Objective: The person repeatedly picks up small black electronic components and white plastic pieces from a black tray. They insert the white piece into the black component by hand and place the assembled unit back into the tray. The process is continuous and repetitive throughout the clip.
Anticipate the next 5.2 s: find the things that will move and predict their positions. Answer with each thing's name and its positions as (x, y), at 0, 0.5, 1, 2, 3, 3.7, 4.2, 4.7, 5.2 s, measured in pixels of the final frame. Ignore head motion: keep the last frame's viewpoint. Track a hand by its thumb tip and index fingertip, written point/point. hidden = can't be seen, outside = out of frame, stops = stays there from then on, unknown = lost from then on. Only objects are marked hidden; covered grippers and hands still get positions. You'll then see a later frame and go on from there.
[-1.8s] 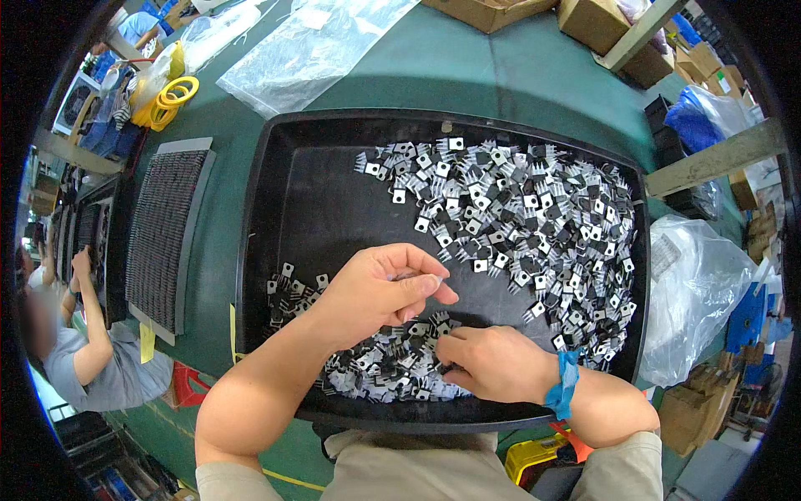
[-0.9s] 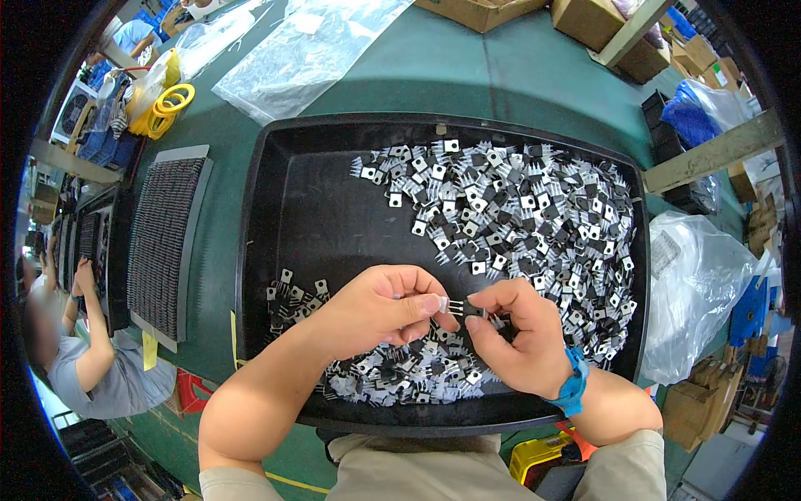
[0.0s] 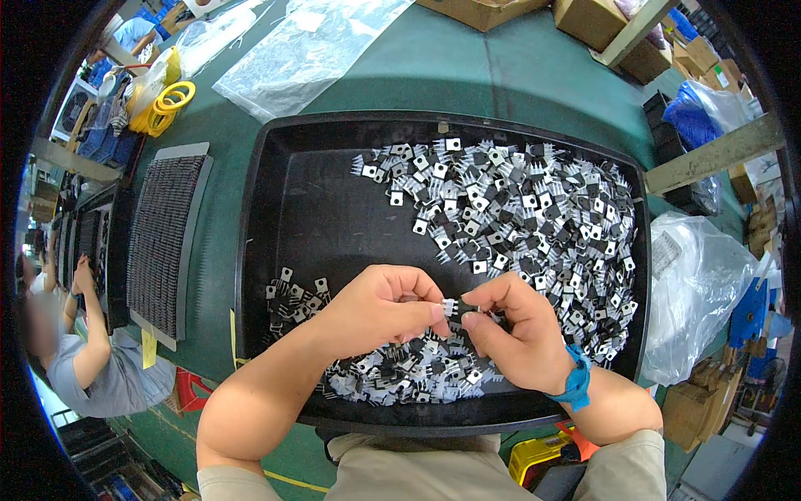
black three-pin component: (467, 308) (452, 317) hidden hidden hidden hidden hidden hidden hidden
black three-pin component: hidden hidden hidden (474, 314) (464, 319) (454, 323) hidden hidden hidden
black three-pin component: hidden hidden hidden hidden hidden hidden hidden (463, 332) (469, 311)
white plastic piece: hidden hidden hidden hidden hidden hidden (430, 270) (439, 284) (443, 301)
left hand: (444, 309)/(444, 313) (445, 324)/(446, 323) (422, 260)/(436, 260) (438, 309)/(438, 293) (443, 306)/(448, 312) (443, 320)/(449, 319) (431, 275)/(441, 272) (431, 284)/(444, 282) (437, 294)/(445, 299)
right hand: (469, 323)/(469, 309) (463, 310)/(458, 307) (463, 372)/(467, 357) (478, 324)/(475, 303) (471, 328)/(464, 313) (459, 326)/(456, 319) (440, 360)/(418, 342) (452, 344)/(453, 325) (468, 324)/(473, 306)

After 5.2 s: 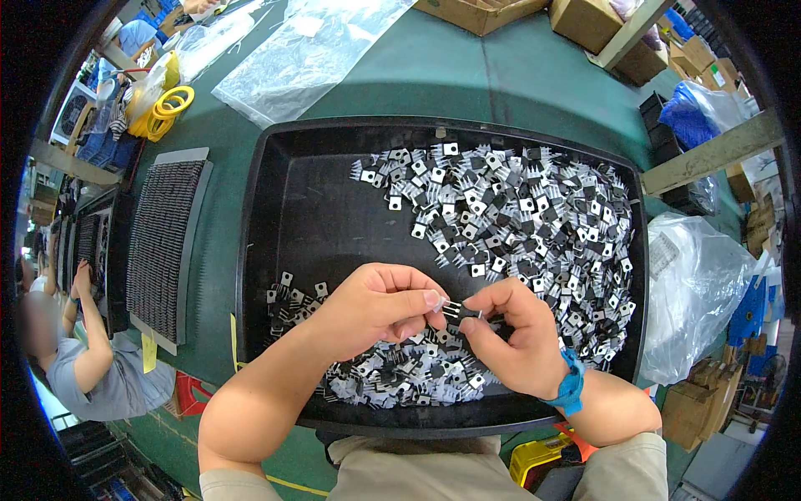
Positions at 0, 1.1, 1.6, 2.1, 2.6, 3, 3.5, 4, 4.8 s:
black three-pin component: hidden hidden hidden hidden (458, 322) (460, 305) (452, 314) (459, 313) hidden
handful of white plastic pieces: hidden hidden (403, 297) (398, 298) (403, 297) (406, 297) (411, 307) (408, 295) (404, 275)
left hand: (435, 296)/(443, 302) (439, 318)/(438, 321) (421, 284)/(436, 279) (416, 267)/(428, 258) (423, 297)/(440, 286) (437, 308)/(454, 272) (437, 321)/(455, 285) (441, 317)/(441, 319) (422, 284)/(434, 270)
right hand: (466, 326)/(471, 308) (456, 331)/(456, 314) (460, 313)/(462, 307) (454, 378)/(450, 369) (470, 328)/(463, 314) (476, 316)/(474, 300) (464, 324)/(460, 311) (470, 314)/(466, 306) (452, 335)/(440, 321)

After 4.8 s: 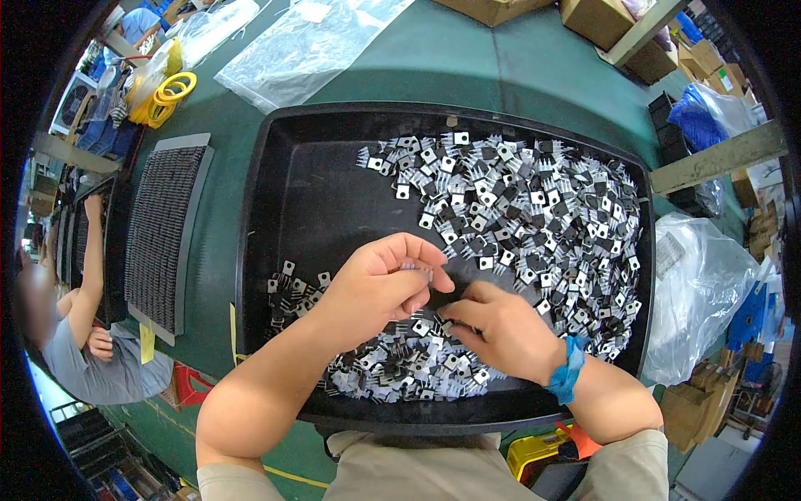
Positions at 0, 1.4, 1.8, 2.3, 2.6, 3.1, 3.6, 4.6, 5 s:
black three-pin component: hidden (464, 294) (489, 284) (466, 318) (477, 300) (476, 297) (469, 305) (482, 280) hidden
white plastic piece: hidden hidden (437, 283) (446, 281) (451, 293) (459, 299) (460, 304) (468, 282) hidden
handful of white plastic pieces: (412, 267) (420, 323) hidden hidden hidden hidden hidden hidden hidden
left hand: (430, 276)/(443, 263) (449, 307)/(461, 313) (439, 288)/(456, 263) (443, 282)/(458, 277) (446, 284)/(459, 296) (456, 295)/(461, 313) (456, 302)/(459, 315) (443, 268)/(445, 294) (423, 257)/(436, 257)
right hand: (458, 329)/(446, 315) (470, 309)/(473, 294) (494, 285)/(484, 275) (468, 319)/(459, 288) (482, 305)/(484, 290) (486, 298)/(486, 289) (476, 306)/(477, 295) (488, 285)/(482, 267) (460, 182)/(452, 158)

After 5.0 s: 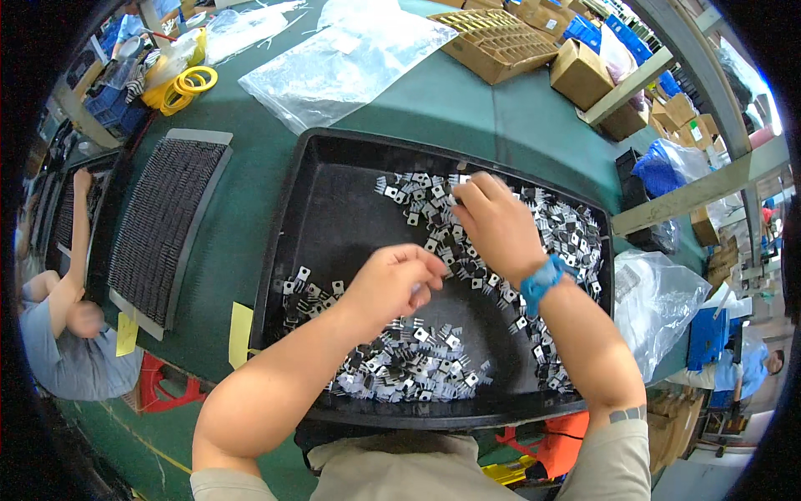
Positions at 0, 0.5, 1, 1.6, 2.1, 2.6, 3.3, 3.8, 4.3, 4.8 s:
black three-pin component: hidden hidden (450, 337) (469, 322) (467, 320) (462, 319) (474, 304) hidden hidden hidden
white plastic piece: hidden (423, 252) (438, 288) (449, 304) (452, 312) (455, 317) (464, 302) hidden hidden hidden
handful of white plastic pieces: hidden hidden hidden hidden hidden hidden hidden (419, 300) (428, 286) (418, 281)
left hand: (431, 271)/(440, 272) (430, 257)/(436, 246) (438, 286)/(448, 286) (447, 300)/(446, 293) (453, 306)/(458, 274) (454, 319)/(459, 283) (436, 301)/(441, 299) (431, 280)/(440, 280) stops
right hand: (460, 214)/(458, 194) (454, 348)/(461, 332) (466, 341)/(462, 331) (478, 326)/(476, 311) (475, 323)/(480, 320) (468, 322)/(472, 319) (480, 306)/(470, 302) (445, 381)/(443, 358) (445, 380)/(446, 363) (493, 297)/(493, 286)

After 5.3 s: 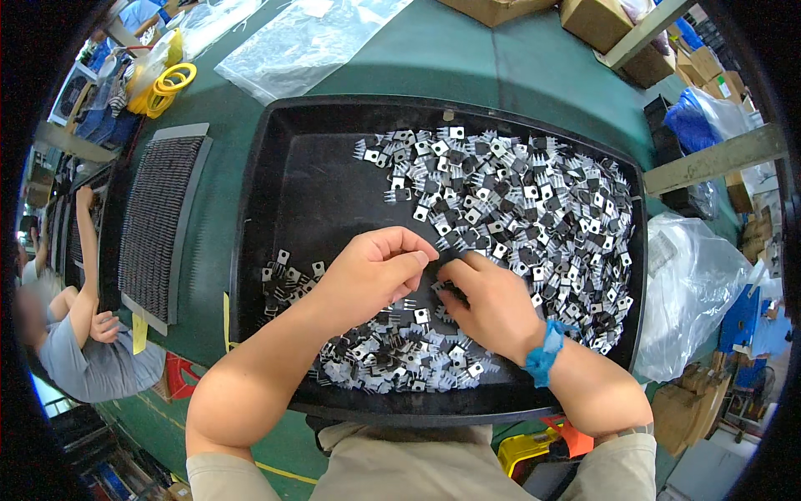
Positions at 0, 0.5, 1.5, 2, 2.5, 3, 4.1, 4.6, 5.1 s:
black three-pin component: hidden hidden hidden hidden hidden hidden (434, 333) (430, 313) (463, 305)
white plastic piece: hidden hidden hidden hidden hidden hidden hidden (438, 290) (443, 275)
left hand: (425, 258)/(434, 261) (425, 266)/(431, 263) (438, 271)/(446, 277) (436, 267)/(439, 277) (438, 275)/(441, 284) (438, 285)/(435, 288) (412, 238)/(429, 247) (440, 285)/(444, 300) (436, 272)/(442, 279)
right hand: (449, 293)/(450, 281) (453, 285)/(455, 275) (449, 284)/(457, 282) (465, 294)/(466, 273) (463, 295)/(462, 277) (457, 293)/(465, 278) (440, 335)/(442, 324) (452, 318)/(448, 302) (470, 310)/(453, 286)

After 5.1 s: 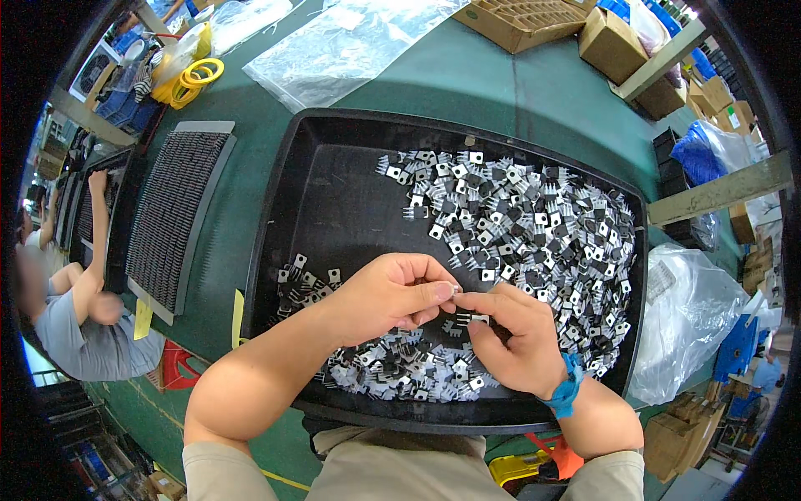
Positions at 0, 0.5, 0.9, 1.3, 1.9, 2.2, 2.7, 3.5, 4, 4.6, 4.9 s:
white plastic piece: (456, 291) (452, 296) (454, 302) (459, 304) (451, 314) hidden hidden hidden hidden hidden hidden
white plastic piece: hidden hidden hidden hidden hidden hidden (443, 278) (450, 301) (449, 312) (449, 310) (456, 312)
left hand: (450, 287)/(454, 294) (450, 287)/(453, 300) (453, 293)/(454, 309) (453, 299)/(456, 313) (448, 314)/(445, 315) (447, 308)/(447, 304) (443, 273)/(450, 265) (447, 300)/(460, 281) (449, 312)/(463, 288) (447, 311)/(443, 314) (448, 312)/(446, 314)
right hand: (479, 325)/(465, 301) (478, 324)/(485, 308) (478, 324)/(483, 309) (475, 322)/(479, 308) (466, 324)/(467, 310) (465, 317)/(469, 310) (440, 359)/(436, 348) (478, 317)/(478, 302) (465, 322)/(464, 309) (463, 320)/(464, 309) (457, 324)/(459, 309)

